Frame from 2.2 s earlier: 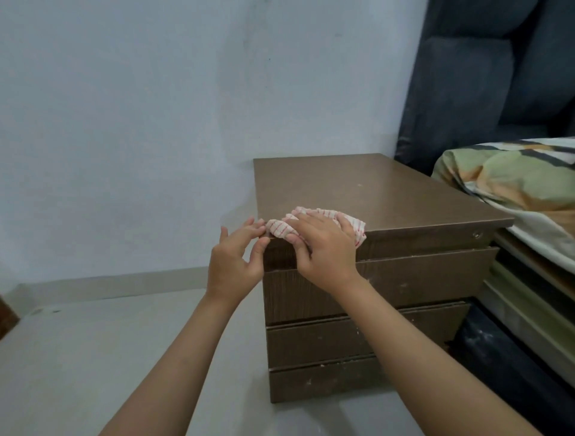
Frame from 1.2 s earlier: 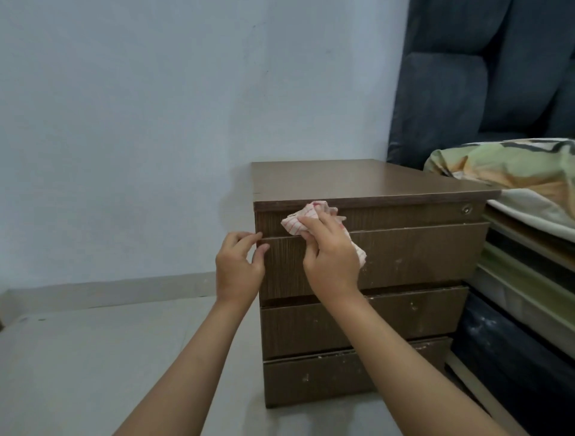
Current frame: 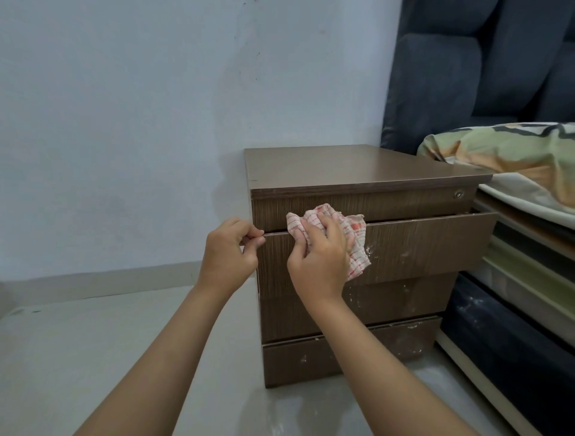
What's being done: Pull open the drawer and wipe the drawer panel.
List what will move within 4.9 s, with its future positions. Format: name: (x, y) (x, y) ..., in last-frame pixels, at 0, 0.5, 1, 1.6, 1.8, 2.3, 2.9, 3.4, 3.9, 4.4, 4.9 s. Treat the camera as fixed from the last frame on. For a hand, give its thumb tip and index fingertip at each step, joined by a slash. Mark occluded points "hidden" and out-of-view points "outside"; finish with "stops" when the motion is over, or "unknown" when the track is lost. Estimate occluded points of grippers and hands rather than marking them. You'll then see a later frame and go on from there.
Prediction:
red and white checked cloth: (334, 236) (388, 233) (435, 227) (475, 222) (488, 219) (488, 217) (338, 244) (406, 237) (479, 240) (472, 247) (400, 265)
brown wood-grain drawer: (377, 257) (378, 256) (376, 257) (369, 259) stops
left hand: (259, 239)/(261, 237) (259, 242)/(260, 241) (259, 242)/(260, 241) (257, 242)/(258, 242) (258, 243)/(259, 243) (257, 244)/(259, 244) (257, 243)/(258, 243) (257, 243)/(258, 243) (260, 240)/(267, 239) (260, 238)/(271, 229) (263, 238)/(279, 233)
right hand: (300, 235)/(299, 226) (355, 228)/(353, 223) (405, 219)/(403, 221) (448, 214)/(450, 213) (463, 211)/(464, 210) (494, 213)/(486, 212) (312, 247)/(324, 222) (378, 235)/(402, 212) (476, 232)/(500, 227) (472, 241)/(498, 240) (389, 257)/(417, 253)

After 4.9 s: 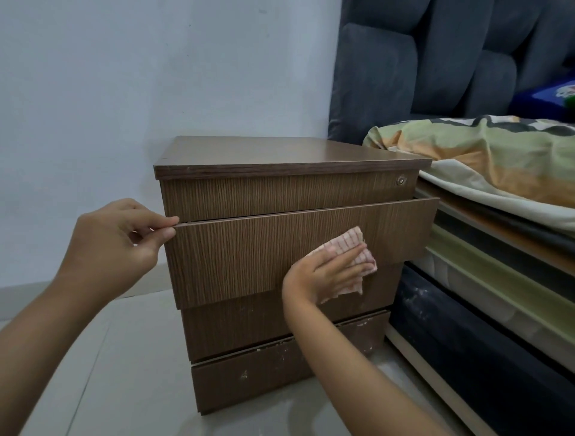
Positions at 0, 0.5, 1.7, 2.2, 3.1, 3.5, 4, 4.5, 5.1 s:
red and white checked cloth: (344, 257) (289, 270) (283, 256) (288, 249) (301, 248) (301, 247) (286, 278) (248, 309) (312, 295)
brown wood-grain drawer: (307, 251) (308, 250) (299, 241) stops
left hand: (173, 229)/(187, 220) (171, 230)/(179, 220) (167, 222)/(175, 210) (174, 235)/(167, 205) (184, 307)/(185, 297) (184, 309)/(186, 305) (185, 318)/(185, 315) stops
right hand: (333, 248)/(363, 243) (272, 261)/(313, 260) (255, 243)/(298, 229) (258, 235)/(301, 222) (275, 242)/(308, 223) (278, 244)/(306, 220) (267, 283)/(293, 253) (215, 302)/(244, 280) (286, 285)/(305, 271)

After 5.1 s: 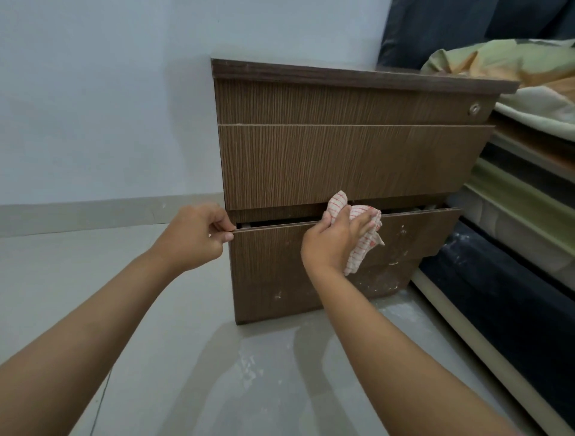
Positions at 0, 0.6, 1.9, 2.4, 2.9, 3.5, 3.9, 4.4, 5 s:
red and white checked cloth: (356, 227) (410, 222) (463, 206) (439, 243) (442, 228) (446, 221) (454, 215) (446, 222) (429, 248)
right hand: (331, 214)/(350, 204) (388, 212)/(397, 201) (460, 202)/(468, 197) (436, 238)/(453, 239) (431, 218)/(456, 213) (432, 208)/(444, 199) (450, 216)/(450, 205) (438, 214)/(456, 205) (432, 241)/(449, 241)

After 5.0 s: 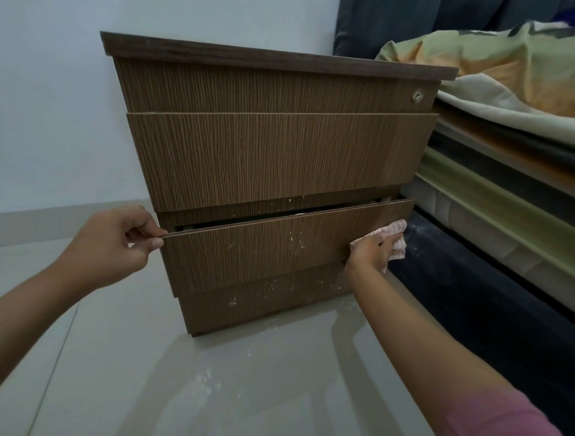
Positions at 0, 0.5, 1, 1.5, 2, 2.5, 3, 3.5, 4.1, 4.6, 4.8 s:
red and white checked cloth: (385, 241) (366, 247) (330, 244) (299, 243) (285, 246) (287, 247) (292, 262) (251, 264) (227, 266) (279, 246) (316, 241)
right hand: (386, 234)/(404, 233) (356, 237)/(380, 233) (309, 232)/(342, 226) (277, 236)/(314, 224) (258, 239)/(300, 227) (261, 235)/(303, 216) (280, 243)/(308, 232) (232, 249)/(268, 232) (197, 255)/(235, 230) (251, 234)/(270, 209) (292, 224)/(310, 204)

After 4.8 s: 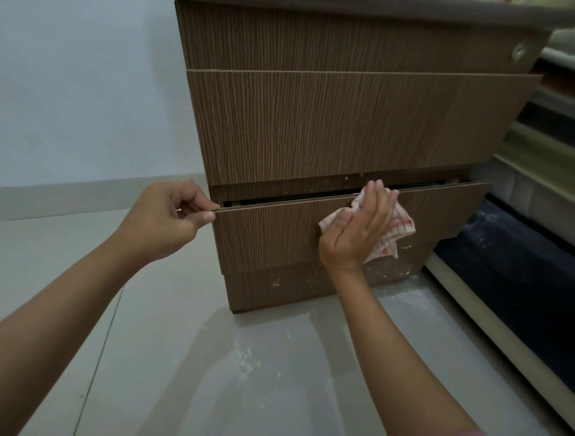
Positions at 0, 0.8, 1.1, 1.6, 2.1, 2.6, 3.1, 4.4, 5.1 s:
red and white checked cloth: (376, 225) (405, 242) (386, 239) (422, 220) (454, 214) (449, 226) (413, 236) (370, 244) (372, 260)
brown wood-grain drawer: (328, 278) (328, 278) (328, 278) (328, 278) (328, 278) (328, 278) (328, 278) (328, 278) (342, 282)
left hand: (213, 214)/(218, 214) (216, 214)/(220, 215) (213, 214)/(218, 215) (212, 215)/(220, 209) (212, 215)/(220, 212) (211, 216)/(222, 209) (210, 211)/(221, 207) (226, 278)/(226, 266) (226, 287)/(230, 282)
right hand: (350, 205)/(370, 183) (417, 222)/(440, 228) (374, 214)/(412, 212) (410, 195)/(439, 182) (448, 190)/(472, 179) (471, 202)/(490, 205) (420, 213)/(445, 215) (373, 234)/(397, 221) (368, 258)/(390, 240)

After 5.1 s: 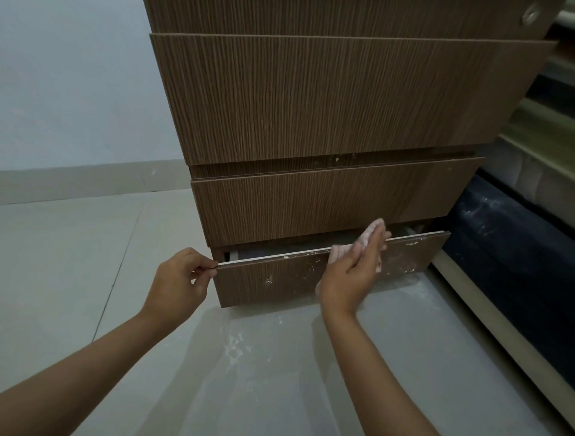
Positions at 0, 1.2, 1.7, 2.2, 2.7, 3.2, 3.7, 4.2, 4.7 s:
red and white checked cloth: (363, 246) (355, 268) (391, 263) (429, 255) (451, 250) (423, 266) (412, 271) (439, 263) (418, 277)
brown wood-grain drawer: (331, 269) (336, 284) (336, 285) (335, 282) (337, 282) (342, 281) stops
left hand: (212, 271)/(216, 266) (211, 284)/(214, 280) stops
right hand: (358, 244)/(382, 225) (344, 267)/(356, 244) (379, 259)/(390, 240) (416, 252)/(427, 235) (442, 246)/(452, 232) (430, 253)/(456, 251) (426, 262)/(446, 264) (435, 252)/(456, 241) (431, 262)/(451, 261)

